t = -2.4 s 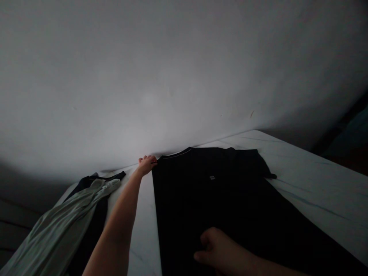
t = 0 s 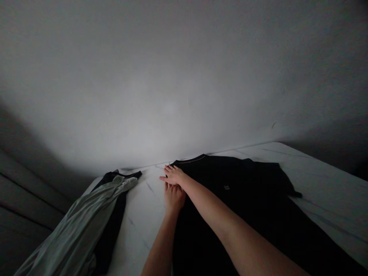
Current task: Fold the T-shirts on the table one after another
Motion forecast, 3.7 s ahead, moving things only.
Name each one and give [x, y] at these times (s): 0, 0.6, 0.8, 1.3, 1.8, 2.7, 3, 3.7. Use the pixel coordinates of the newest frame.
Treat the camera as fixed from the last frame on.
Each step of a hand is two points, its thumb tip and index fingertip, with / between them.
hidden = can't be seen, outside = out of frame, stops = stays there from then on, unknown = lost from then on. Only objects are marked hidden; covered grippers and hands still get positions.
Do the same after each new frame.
black T-shirt: [233, 215] [242, 236] [249, 255] outside outside outside outside outside
left hand: [181, 189]/[180, 175] [182, 192]/[179, 181] [187, 214]/[185, 199] outside outside [175, 271]/[170, 257] [174, 239]/[170, 242] [195, 263]/[193, 234]
right hand: [158, 179]/[162, 169] [187, 201]/[184, 189] [193, 222]/[186, 205] outside [207, 228]/[212, 226] [206, 233]/[210, 235] [207, 233]/[210, 235] [197, 253]/[190, 230]

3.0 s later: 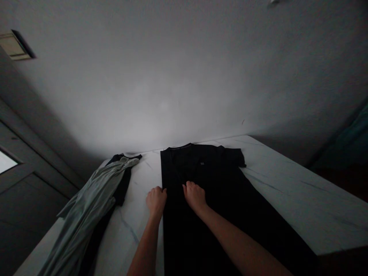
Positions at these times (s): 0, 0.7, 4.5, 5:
black T-shirt: [214, 203] [215, 207] [190, 170] [189, 171]
left hand: [164, 188]/[162, 192] [176, 199]/[176, 187] [179, 158]/[179, 158] [175, 156]/[175, 156]
right hand: [185, 185]/[187, 188] [177, 194]/[174, 184] [206, 147]/[198, 146] [197, 145]/[194, 146]

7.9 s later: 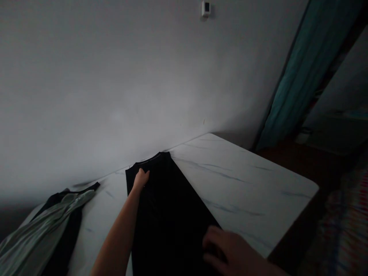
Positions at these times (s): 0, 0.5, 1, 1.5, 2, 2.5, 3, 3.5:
black T-shirt: [168, 211] [165, 192] [163, 191] [164, 191] stops
left hand: [149, 171]/[146, 171] [145, 177]/[142, 177] [140, 178]/[142, 175] [140, 178]/[139, 177] [137, 186]/[131, 184] [158, 183]/[155, 174] stops
right hand: [209, 254]/[203, 251] [172, 156]/[166, 154] [164, 156]/[163, 156] [161, 157]/[161, 156] [162, 155]/[161, 154] [158, 167]/[161, 160] [160, 161]/[161, 154] [167, 155]/[169, 154]

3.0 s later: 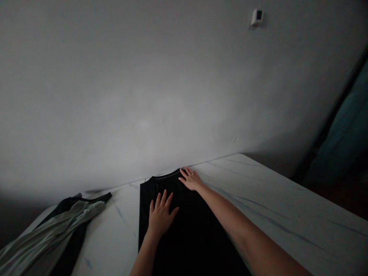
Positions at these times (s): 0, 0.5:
right hand: [179, 178]/[181, 169] [188, 173]/[191, 172]

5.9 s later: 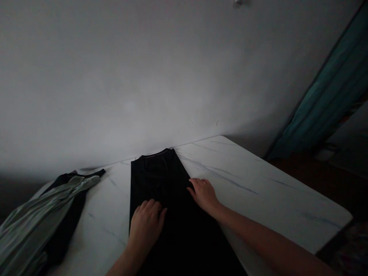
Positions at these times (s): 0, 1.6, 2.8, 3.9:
black T-shirt: [171, 213] [167, 192] [163, 190] [163, 192]
left hand: [162, 209]/[160, 213] [162, 192]/[162, 198] [153, 174]/[152, 176] [161, 177]/[162, 169]
right hand: [188, 187]/[188, 181] [164, 159]/[166, 154] stops

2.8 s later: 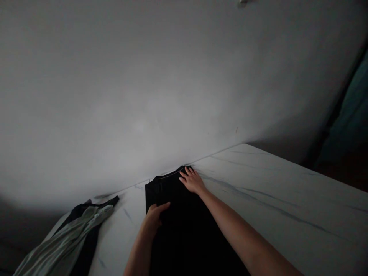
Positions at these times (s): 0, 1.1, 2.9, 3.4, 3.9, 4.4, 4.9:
black T-shirt: [185, 222] [186, 224] outside outside outside [182, 219] [183, 211]
left hand: [171, 201]/[171, 203] [181, 204]/[182, 192] unknown

